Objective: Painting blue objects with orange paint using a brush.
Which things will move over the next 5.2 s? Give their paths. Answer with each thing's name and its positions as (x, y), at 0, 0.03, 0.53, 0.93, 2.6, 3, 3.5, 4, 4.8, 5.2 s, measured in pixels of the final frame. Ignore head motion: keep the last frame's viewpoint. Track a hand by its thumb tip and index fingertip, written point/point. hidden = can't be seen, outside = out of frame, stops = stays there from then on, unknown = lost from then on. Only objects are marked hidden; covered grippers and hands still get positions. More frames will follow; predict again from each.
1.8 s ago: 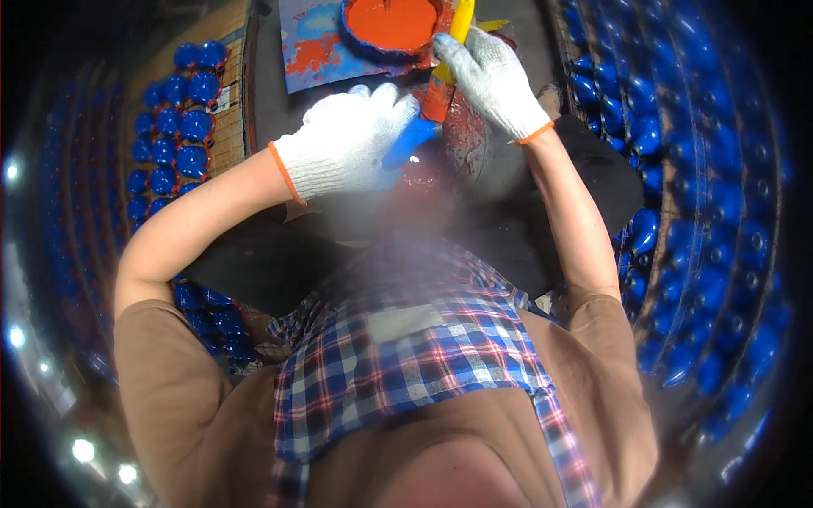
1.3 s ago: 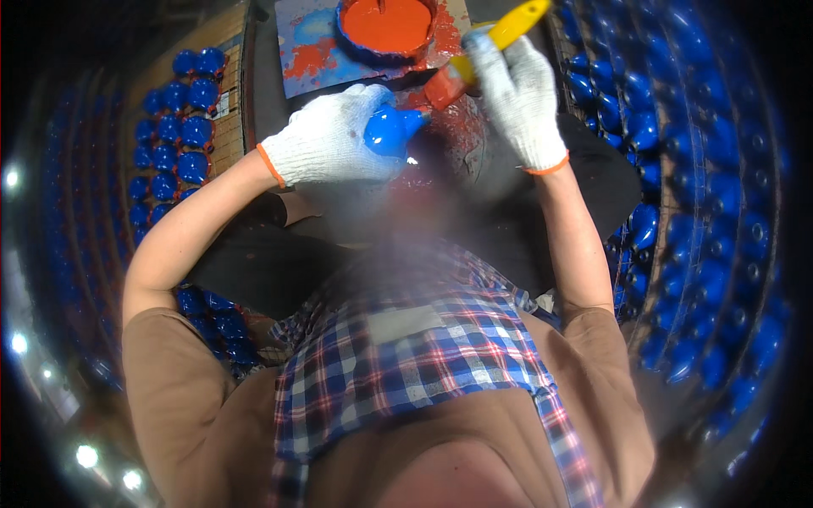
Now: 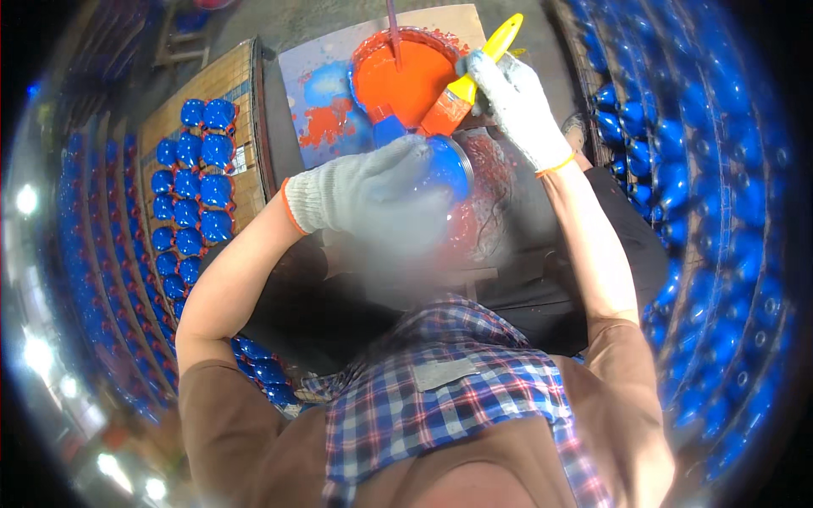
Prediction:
yellow-handled paintbrush: (467, 81) (470, 80) (556, 159) (487, 199) (527, 169) (513, 155) (545, 113) (451, 187) (530, 99) (570, 61)
blue metal valve housing: (426, 165) (427, 163) (422, 174) (390, 163) (421, 236) (410, 227) (312, 161) (267, 148) (194, 84) (250, 81)
left hand: (410, 216)/(426, 216) (411, 213)/(428, 212) (412, 183)/(417, 145) (364, 117)/(388, 110) (430, 237)/(433, 185) (432, 219)/(464, 188) (272, 139)/(348, 111) (221, 143)/(272, 111) (233, 98)/(201, 66) (255, 71)/(263, 69)
right hand: (473, 62)/(464, 71) (475, 60)/(465, 67) (542, 158)/(540, 137) (480, 217)/(480, 208) (530, 183)/(530, 163) (521, 178)/(523, 157) (551, 130)/(556, 105) (475, 211)/(463, 201) (531, 113)/(531, 95) (563, 60)/(573, 53)

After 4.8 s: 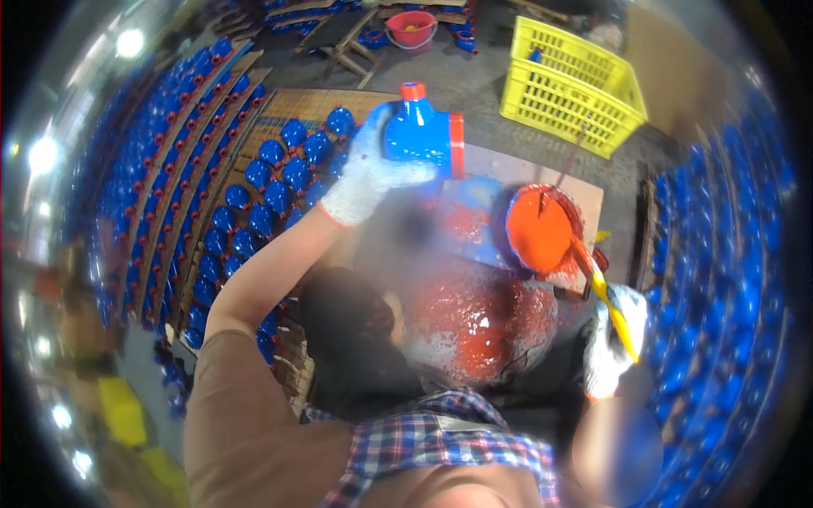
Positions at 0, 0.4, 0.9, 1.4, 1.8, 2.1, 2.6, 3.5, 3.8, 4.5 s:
yellow-handled paintbrush: (605, 295) (639, 275) (650, 265) (609, 229) hidden hidden hidden (644, 337) (606, 344) (569, 310)
blue metal valve housing: (419, 137) (411, 148) (368, 95) stops
blue metal valve housing: hidden hidden hidden hidden hidden hidden hidden (464, 316) (491, 328) (488, 347)
left hand: (430, 170)/(412, 117) (415, 140)/(418, 142) (380, 98)/(357, 95) (361, 108)/(358, 98) (364, 174)/(359, 161) (339, 221)/(327, 210) (308, 219)/(300, 203) (449, 271)/(490, 278) (479, 367)/(496, 296) (455, 350)/(505, 318)
right hand: (600, 304)/(606, 293) (635, 273)/(643, 269) (650, 252)/(654, 259) (599, 247)/(608, 235) unknown

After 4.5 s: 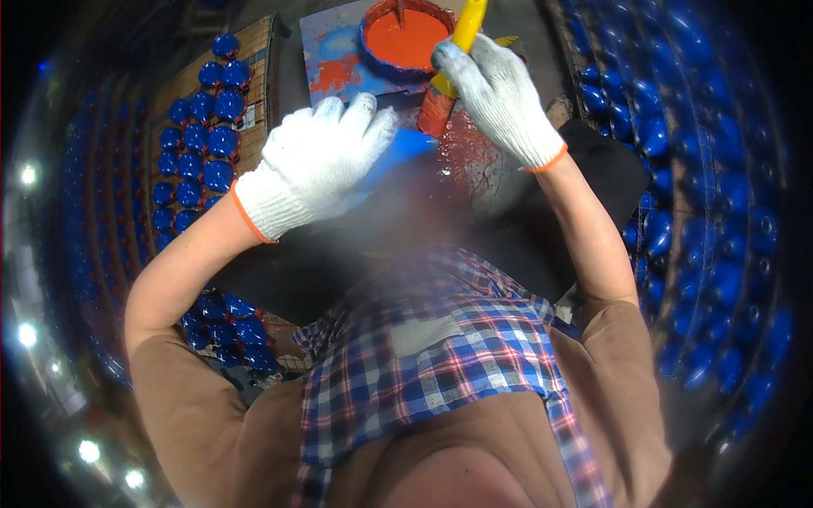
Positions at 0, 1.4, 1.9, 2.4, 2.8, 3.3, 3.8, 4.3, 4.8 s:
yellow-handled paintbrush: (451, 70) (531, 122) (559, 101) (519, 129) (561, 115) (535, 54) (471, 46) (497, 54) (501, 52)
blue metal valve housing: (391, 155) (390, 156) (390, 148) (398, 142) (401, 129) (366, 113) (356, 115) (403, 116) (415, 124)
left hand: (361, 178)/(386, 113) (358, 167)/(411, 116) (395, 178)/(401, 108) (398, 168)/(394, 110) (357, 106)/(399, 98) (303, 70)/(374, 69) (341, 96)/(362, 86) (383, 154)/(406, 143) (397, 154)/(421, 132)
right hand: (444, 59)/(447, 59) (540, 134)/(541, 115) (572, 97)/(566, 81) (511, 130)/(510, 110) (565, 112)/(567, 95) (538, 46)/(531, 43) (462, 47)/(474, 45) (512, 36)/(495, 45) (501, 35)/(490, 31)

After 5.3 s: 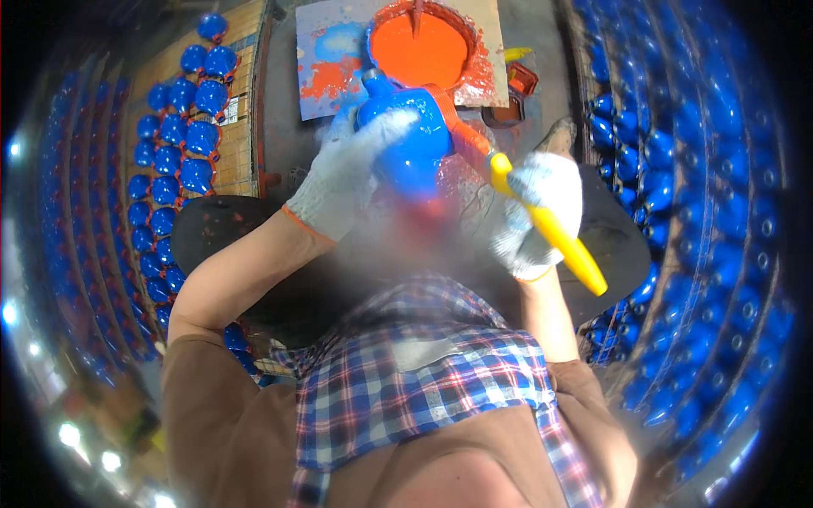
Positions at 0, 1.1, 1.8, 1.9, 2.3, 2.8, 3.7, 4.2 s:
yellow-handled paintbrush: (511, 184) (486, 85) (520, 137) (514, 133) (544, 139) (558, 110) (523, 92) (526, 90)
blue metal valve housing: (405, 137) (423, 162) (396, 163) (392, 155) (415, 150) (219, 45) (275, 353) (261, 354)
left hand: (407, 119)/(404, 100) (413, 188)/(420, 124) (439, 191)/(446, 153) (439, 196)/(462, 167) (419, 202)/(422, 86) (244, 78)/(201, 11) (286, 342)/(267, 353) (273, 344)/(252, 353)
right hand: (504, 186)/(504, 177) (478, 87)/(477, 69) (530, 158)/(532, 135) (525, 157)/(527, 135) (548, 156)/(553, 137) (559, 125)/(568, 108) (502, 96)/(494, 55) (513, 93)/(502, 49)

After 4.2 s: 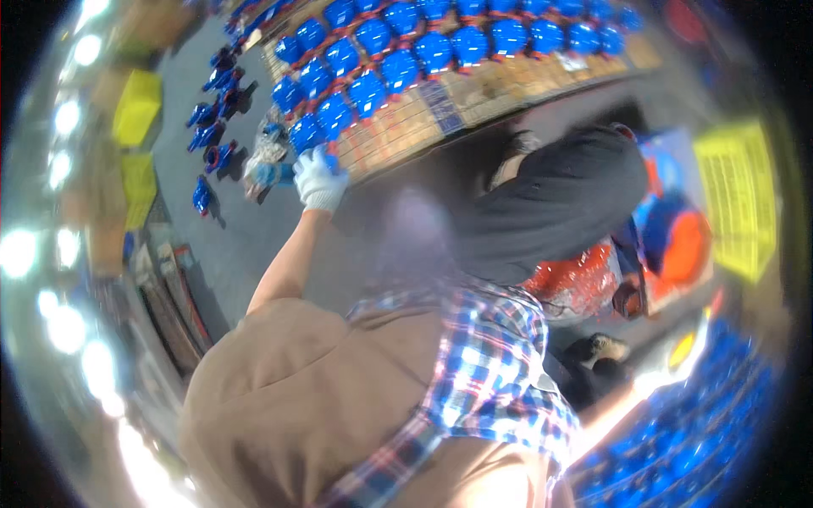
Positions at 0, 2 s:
yellow-handled paintbrush: (690, 337) (727, 410)
left hand: (343, 171)/(321, 150) (682, 396)/(693, 374)
right hand: (688, 330)/(706, 314) (709, 412)/(716, 407)

